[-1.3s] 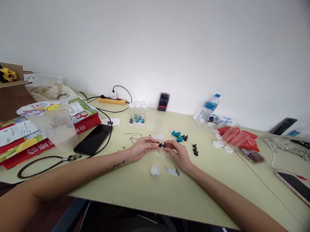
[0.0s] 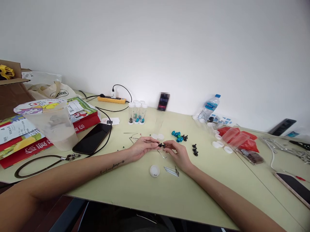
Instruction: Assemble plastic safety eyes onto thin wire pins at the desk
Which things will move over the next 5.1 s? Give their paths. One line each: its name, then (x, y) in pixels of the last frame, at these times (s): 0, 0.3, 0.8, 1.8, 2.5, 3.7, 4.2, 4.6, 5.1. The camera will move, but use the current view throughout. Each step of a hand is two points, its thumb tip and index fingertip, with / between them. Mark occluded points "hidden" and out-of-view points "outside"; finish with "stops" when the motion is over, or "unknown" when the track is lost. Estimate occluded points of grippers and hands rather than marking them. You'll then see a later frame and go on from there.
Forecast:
right hand: (166, 148)/(164, 144) (165, 148)/(163, 142) (166, 148)/(163, 143) (169, 145)/(162, 143) stops

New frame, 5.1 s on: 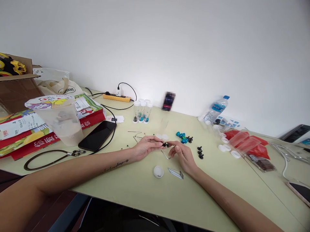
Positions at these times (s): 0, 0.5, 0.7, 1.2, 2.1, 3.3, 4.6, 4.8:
right hand: (177, 146)/(167, 143) (177, 146)/(167, 143) (177, 146)/(167, 143) (177, 146)/(168, 141) (178, 146)/(168, 142) (177, 146)/(167, 142) (170, 149)/(167, 151) (170, 148)/(167, 147)

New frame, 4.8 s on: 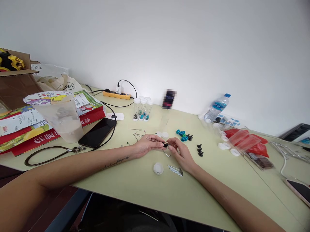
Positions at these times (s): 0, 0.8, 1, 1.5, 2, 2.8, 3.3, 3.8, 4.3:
right hand: (170, 146)/(167, 144) (171, 144)/(168, 146) (168, 147)/(168, 140) (170, 145)/(167, 141) (172, 143)/(168, 149) (171, 144)/(168, 147) (167, 147)/(168, 138) (168, 147)/(169, 139) (171, 143)/(169, 150)

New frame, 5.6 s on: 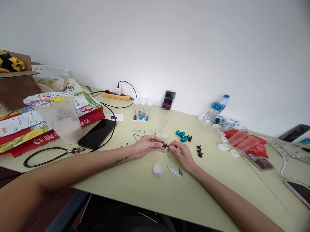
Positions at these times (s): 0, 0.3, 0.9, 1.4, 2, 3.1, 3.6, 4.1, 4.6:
left hand: (162, 145)/(163, 142) (162, 145)/(163, 142) (162, 145)/(163, 142) (162, 146)/(164, 142) (162, 145)/(163, 142) (162, 146)/(164, 140) (161, 142)/(161, 140) (162, 144)/(161, 143) (161, 138)/(162, 144)
right hand: (170, 146)/(169, 150) (170, 146)/(169, 150) (169, 147)/(170, 149) (170, 146)/(170, 152) (169, 147)/(170, 147) stops

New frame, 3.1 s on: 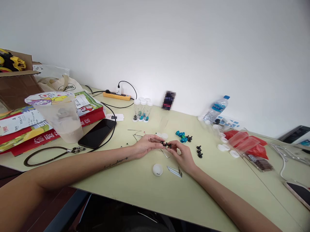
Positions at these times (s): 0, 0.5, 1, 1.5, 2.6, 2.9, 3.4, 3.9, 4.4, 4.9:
left hand: (162, 146)/(164, 140) (161, 142)/(162, 141) (162, 144)/(161, 143) (161, 138)/(162, 144) (161, 145)/(163, 142) (162, 145)/(164, 141) (162, 146)/(164, 143) (160, 142)/(162, 139) stops
right hand: (168, 148)/(167, 145) (170, 148)/(168, 145) (171, 147)/(170, 144) (171, 147)/(169, 145) (169, 150)/(170, 146) (168, 150)/(170, 147) (169, 150)/(170, 151) (171, 148)/(169, 144) (175, 146)/(169, 142) (177, 145)/(169, 144)

